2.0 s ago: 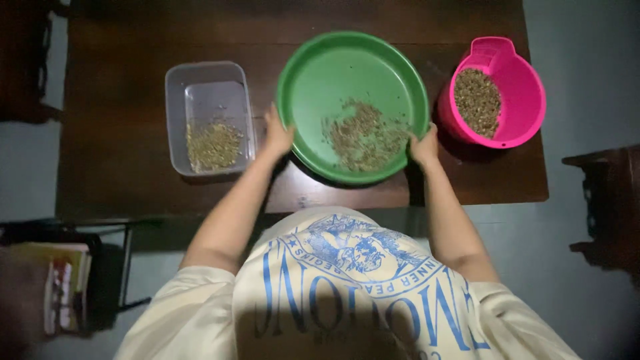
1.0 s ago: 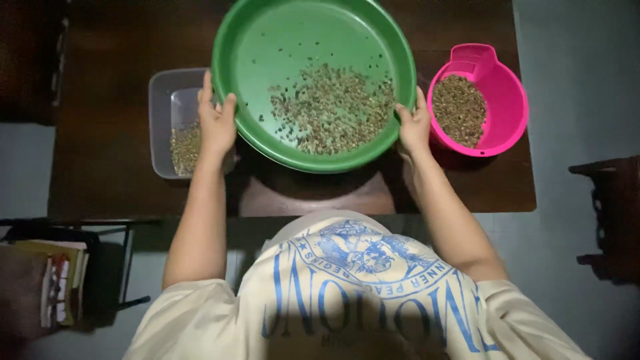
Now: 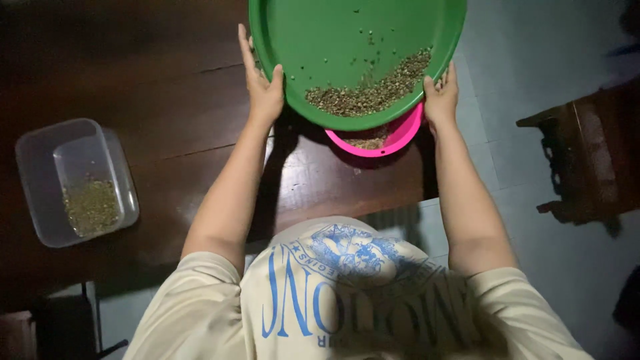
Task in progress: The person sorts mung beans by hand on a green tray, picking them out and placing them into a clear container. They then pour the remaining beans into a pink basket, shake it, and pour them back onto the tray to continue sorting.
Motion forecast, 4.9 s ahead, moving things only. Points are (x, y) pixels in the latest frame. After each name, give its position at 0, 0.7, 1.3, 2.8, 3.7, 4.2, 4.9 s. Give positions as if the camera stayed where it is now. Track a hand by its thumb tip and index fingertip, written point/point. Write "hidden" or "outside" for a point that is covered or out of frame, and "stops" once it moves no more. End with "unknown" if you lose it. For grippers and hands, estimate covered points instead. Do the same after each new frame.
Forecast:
round green tray: (357, 30) (392, 25) (381, 28) (380, 28) (238, 88) (246, 115) (256, 127)
pink plastic basket: (374, 112) (374, 112) (374, 112) (374, 112) (374, 112) (390, 90) (388, 96)
left hand: (280, 68)/(237, 26) (293, 59)/(264, 32) (288, 53)/(262, 30) (286, 53)/(262, 28) (169, 125)/(150, 112) (180, 144)/(163, 130) (204, 141)/(178, 117)
right hand: (426, 79)/(449, 57) (442, 77)/(471, 60) (400, 103)/(397, 78) (390, 120)/(377, 111) (435, 89)/(437, 73) (434, 92)/(443, 69) (440, 93)/(454, 67)

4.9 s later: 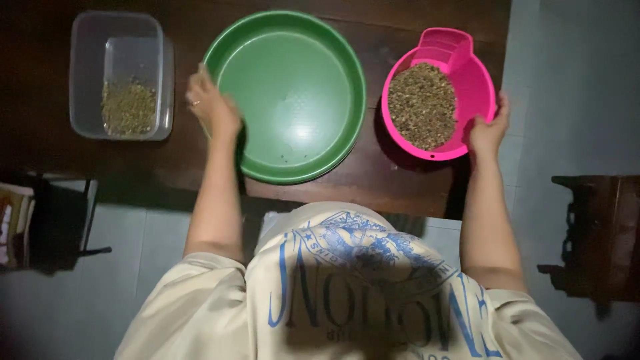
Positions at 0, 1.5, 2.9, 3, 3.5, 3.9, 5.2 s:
round green tray: (283, 97) (253, 95) stops
pink plastic basket: (438, 100) (414, 94) (407, 110) (418, 103) (430, 108) (422, 102) (423, 111)
left hand: (225, 98)/(205, 65) (336, 113)/(336, 84) (335, 116)/(334, 88) (334, 115)/(332, 85) (336, 118)/(332, 90) (332, 113)/(326, 84) (336, 112)/(340, 80)
right hand: (479, 111)/(502, 88) (432, 132)/(451, 96) (421, 143)/(437, 111) (426, 143)/(452, 116) (437, 136)/(466, 111) (430, 132)/(459, 109) (433, 130)/(452, 105)

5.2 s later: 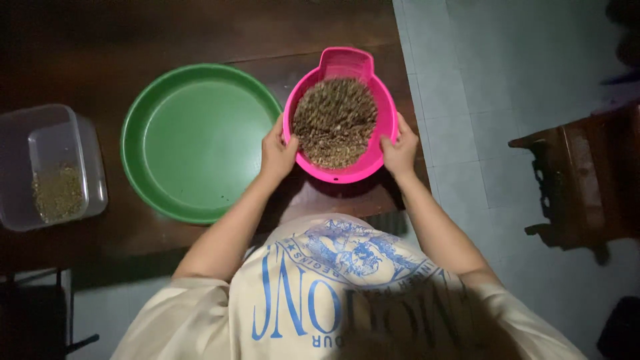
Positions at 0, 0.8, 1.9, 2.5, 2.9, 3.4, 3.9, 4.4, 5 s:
pink plastic basket: (341, 120) (340, 117) (340, 109) (337, 125) (337, 125) (340, 118) (341, 114) (334, 111) (297, 129)
left hand: (293, 137)/(290, 108) (296, 136)/(288, 110) (289, 136)/(276, 113) (293, 138)/(286, 114) (293, 138)/(288, 116) (292, 133)/(283, 106) (291, 134)/(280, 110) (289, 131)/(280, 108) (244, 147)/(239, 141)
right hand: (386, 134)/(396, 108) (387, 131)/(397, 104) (388, 128)/(404, 105) (381, 137)/(382, 108) (382, 137)/(385, 112) (383, 138)/(391, 108) (384, 136)/(397, 111) (382, 117)/(385, 85) (344, 115)/(333, 83)

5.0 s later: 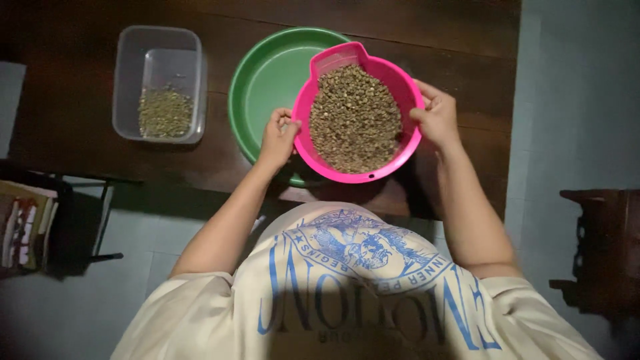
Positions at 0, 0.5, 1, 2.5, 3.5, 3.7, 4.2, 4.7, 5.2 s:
pink plastic basket: (357, 117) (372, 106) (371, 100) (372, 97) (378, 91) (370, 95) (387, 94) (455, 118) (456, 122)
left hand: (298, 123)/(294, 115) (336, 135)/(336, 117) (339, 131)/(336, 115) (318, 123)/(319, 102) (314, 112)/(316, 93) (307, 94)/(306, 82) (313, 81)/(305, 62) (368, 103)/(364, 87) (368, 109)/(362, 90)
right hand: (411, 114)/(408, 78) (420, 79)/(408, 49) (409, 74)/(396, 43) (404, 81)/(392, 46) (426, 105)/(435, 71) (408, 115)/(419, 82) (408, 125)/(419, 92) (463, 131)/(475, 103) (459, 128)/(467, 102)

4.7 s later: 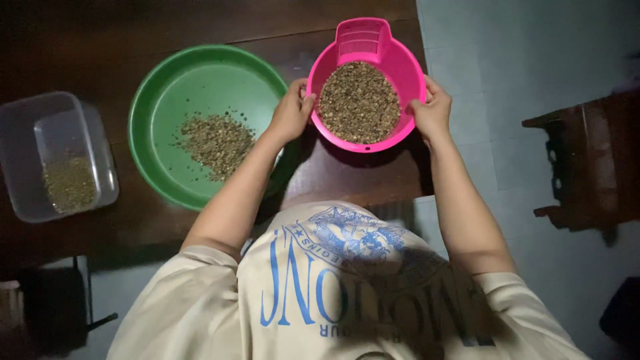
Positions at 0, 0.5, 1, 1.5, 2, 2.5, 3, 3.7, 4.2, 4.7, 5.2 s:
pink plastic basket: (365, 91) (368, 94) (419, 105) stops
left hand: (314, 95)/(308, 81) (314, 101)/(305, 84) (268, 117)/(266, 99) (299, 155)/(309, 140) (291, 150)/(298, 143) (312, 142)/(310, 136) (297, 119)/(307, 124) (310, 148)/(311, 140) (295, 121)/(299, 129) (305, 125)/(302, 120) (292, 116)/(298, 124)
right hand: (410, 102)/(414, 73) (408, 99)/(409, 73) (348, 127)/(335, 111) (324, 142)/(321, 132) (337, 141)/(335, 133) (337, 137)/(335, 126) (330, 144)/(329, 135) (335, 130)/(336, 125) (324, 132)/(322, 125) (351, 111)/(345, 119) (326, 126)/(325, 119)

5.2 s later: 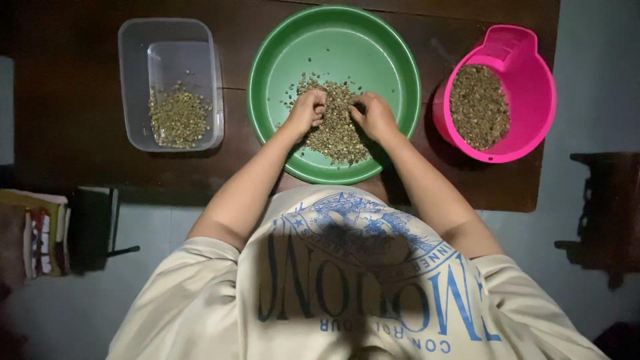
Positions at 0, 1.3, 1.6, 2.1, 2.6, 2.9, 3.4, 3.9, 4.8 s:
left hand: (318, 93)/(323, 103) (176, 89)/(202, 72) (198, 93)/(218, 76) (270, 133)/(272, 122) (262, 123)/(262, 120) (247, 95)/(260, 104) (259, 124)/(253, 114) (274, 110)/(269, 113) (285, 121)/(287, 115)
right hand: (351, 110)/(352, 102) (240, 84)/(230, 67) (315, 71)/(306, 52) (297, 140)/(295, 130) (300, 131)/(298, 117) (270, 124)/(270, 113) (303, 135)/(304, 127) (351, 103)/(343, 107) (323, 115)/(327, 112)

